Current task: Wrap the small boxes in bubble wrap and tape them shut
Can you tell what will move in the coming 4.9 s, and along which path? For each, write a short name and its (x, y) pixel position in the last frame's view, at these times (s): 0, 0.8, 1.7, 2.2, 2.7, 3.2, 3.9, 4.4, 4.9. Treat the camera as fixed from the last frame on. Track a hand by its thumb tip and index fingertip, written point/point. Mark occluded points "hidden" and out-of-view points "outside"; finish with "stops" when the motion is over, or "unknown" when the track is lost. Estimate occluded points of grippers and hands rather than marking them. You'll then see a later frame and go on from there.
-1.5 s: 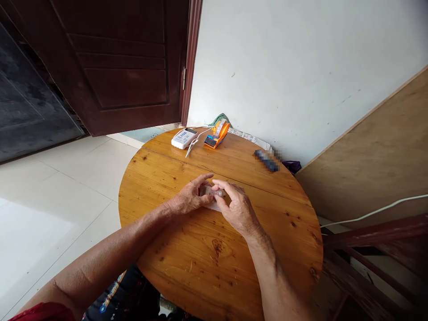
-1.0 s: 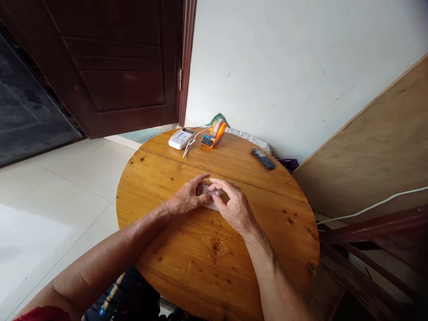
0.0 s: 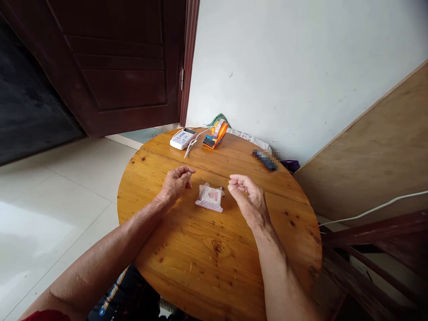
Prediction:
pinkish bubble wrap sheet: (210, 198) (210, 198) (214, 207) (215, 208) (221, 201) (222, 199) (219, 196) (212, 210) (217, 208)
small cream box with red logo: (211, 196) (210, 196) (214, 223) (212, 222) (217, 215) (216, 208) (219, 204) (217, 206) (221, 204)
left hand: (192, 173)/(194, 173) (205, 193)/(211, 183) (209, 190)/(208, 193) (209, 196)/(213, 197) (209, 191)/(211, 187) (204, 189)/(204, 193) (197, 179)/(202, 171) (209, 199)/(210, 204) (212, 228)/(217, 183)
right hand: (230, 185)/(229, 179) (215, 193)/(212, 194) (220, 186)/(223, 176) (234, 180)/(240, 172) (229, 190)/(237, 204) (238, 193)/(236, 198) (234, 187)/(229, 188) (225, 205)/(228, 214) (220, 209)/(215, 198)

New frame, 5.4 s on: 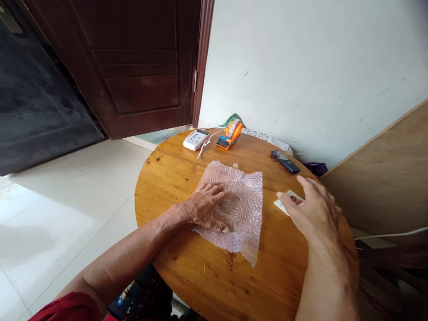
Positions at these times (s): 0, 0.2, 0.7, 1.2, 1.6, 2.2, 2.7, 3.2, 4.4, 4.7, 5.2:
pinkish bubble wrap sheet: (231, 210) (231, 210) (231, 210) (231, 210) (231, 210) (231, 210) (231, 210) (231, 210) (231, 210) (230, 191) (230, 191)
small cream box with red logo: (289, 202) (297, 202) (297, 202) (286, 190) (237, 200) (233, 197) (235, 198) (234, 195) (228, 201) (229, 198) (231, 201)
left hand: (229, 234)/(234, 193) (229, 234)/(233, 192) (227, 232)/(232, 191) (228, 232)/(232, 191) (228, 219)/(230, 181) (225, 219)/(230, 179) (227, 218)/(231, 181) (219, 217)/(226, 180) (213, 239)/(222, 208) (216, 207)/(216, 209) (220, 200)/(222, 199)
right hand: (282, 189)/(293, 176) (253, 191)/(253, 175) (245, 193)/(246, 184) (279, 192)/(287, 180) (234, 205)/(231, 188) (233, 202)/(230, 185) (234, 203)/(230, 185) (235, 203)/(234, 188) (234, 204)/(231, 188) (239, 208)/(237, 194) (243, 195)/(241, 198)

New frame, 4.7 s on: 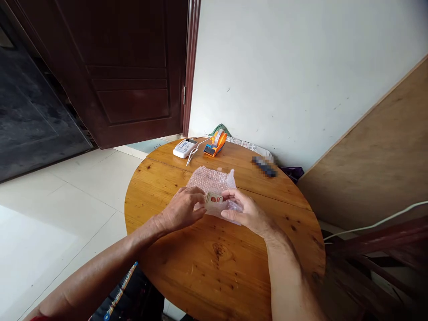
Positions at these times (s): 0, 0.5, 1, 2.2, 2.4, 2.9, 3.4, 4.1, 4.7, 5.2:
pinkish bubble wrap sheet: (214, 193) (215, 193) (212, 193) (210, 195) (210, 194) (205, 192) (202, 194) (202, 193) (210, 190) (219, 200)
small cream box with red logo: (214, 200) (216, 202) (214, 203) (214, 207) (214, 207) (213, 207) (213, 206) hidden hidden (224, 211)
left hand: (203, 208)/(203, 211) (207, 202)/(208, 201) (213, 202)/(208, 200) (210, 201)/(207, 202) (210, 200)/(206, 202) (214, 201)/(206, 202) (193, 197)/(187, 191) (189, 200)/(186, 203) (207, 209)/(214, 215) (209, 213)/(217, 211)
right hand: (223, 208)/(221, 195) (226, 196)/(225, 199) (225, 195)/(225, 199) (222, 195)/(221, 198) (223, 194)/(223, 198) (212, 207)/(212, 206) (211, 210)/(206, 201) (213, 207)/(205, 204) (212, 211)/(209, 193) (230, 203)/(235, 193)

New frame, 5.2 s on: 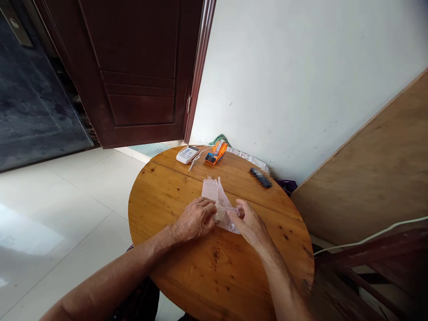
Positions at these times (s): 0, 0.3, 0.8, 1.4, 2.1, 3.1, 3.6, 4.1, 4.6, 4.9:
pinkish bubble wrap sheet: (218, 206) (218, 203) (214, 200) (211, 197) (212, 200) (215, 206) (213, 220) (213, 208) stops
small cream box with red logo: (222, 217) (222, 215) hidden hidden hidden hidden hidden (212, 211) stops
left hand: (208, 217)/(216, 216) (209, 217)/(215, 215) (212, 217)/(215, 215) (211, 214)/(212, 208) (213, 215)/(215, 214) (212, 215)/(207, 197) (204, 221)/(213, 210) (213, 216)/(209, 190) (213, 209)/(208, 191) (214, 207)/(208, 188)
right hand: (229, 210)/(233, 200) (226, 211)/(226, 202) (217, 202)/(218, 198) (217, 216)/(212, 195) (218, 200)/(219, 201) (219, 206)/(214, 204) (218, 220)/(213, 207) (216, 204)/(216, 212) (215, 202)/(215, 208) (214, 198)/(215, 209)

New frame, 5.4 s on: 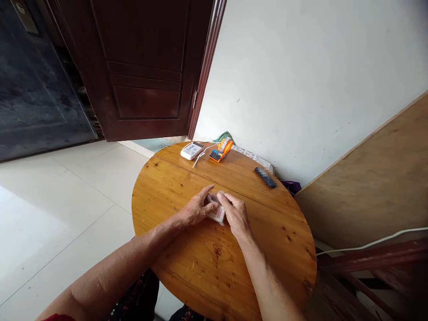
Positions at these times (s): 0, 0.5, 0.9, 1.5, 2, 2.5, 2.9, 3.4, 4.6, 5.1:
left hand: (217, 204)/(213, 186) (216, 204)/(214, 187) (214, 204)/(213, 188) (213, 201)/(214, 198) (215, 206)/(215, 196) (216, 206)/(216, 198) (214, 206)/(216, 198) (213, 202)/(215, 202) (213, 210)/(218, 209) (211, 210)/(214, 209)
right hand: (218, 193)/(216, 203) (221, 193)/(216, 198) (221, 197)/(215, 197) (221, 209)/(214, 204) (222, 209)/(217, 211) (224, 211)/(217, 209) (224, 210)/(218, 211) (236, 200)/(234, 195) (220, 188)/(219, 194) (222, 205)/(215, 206)

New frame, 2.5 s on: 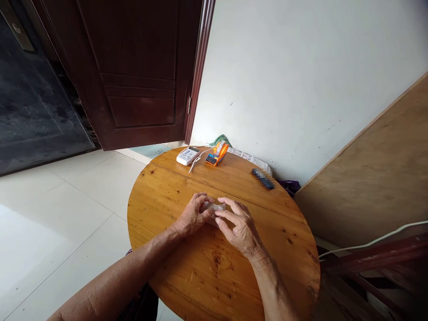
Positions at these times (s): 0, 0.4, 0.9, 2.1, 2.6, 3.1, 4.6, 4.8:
left hand: (213, 211)/(213, 203) (211, 211)/(214, 203) (210, 208)/(212, 208) (210, 216)/(215, 214) (209, 216)/(212, 215) stops
right hand: (221, 217)/(214, 214) (221, 215)/(216, 216) (233, 204)/(231, 199) (216, 193)/(216, 199) (219, 210)/(212, 212) (223, 224)/(214, 214) (220, 223)/(211, 214) (228, 224)/(220, 219)

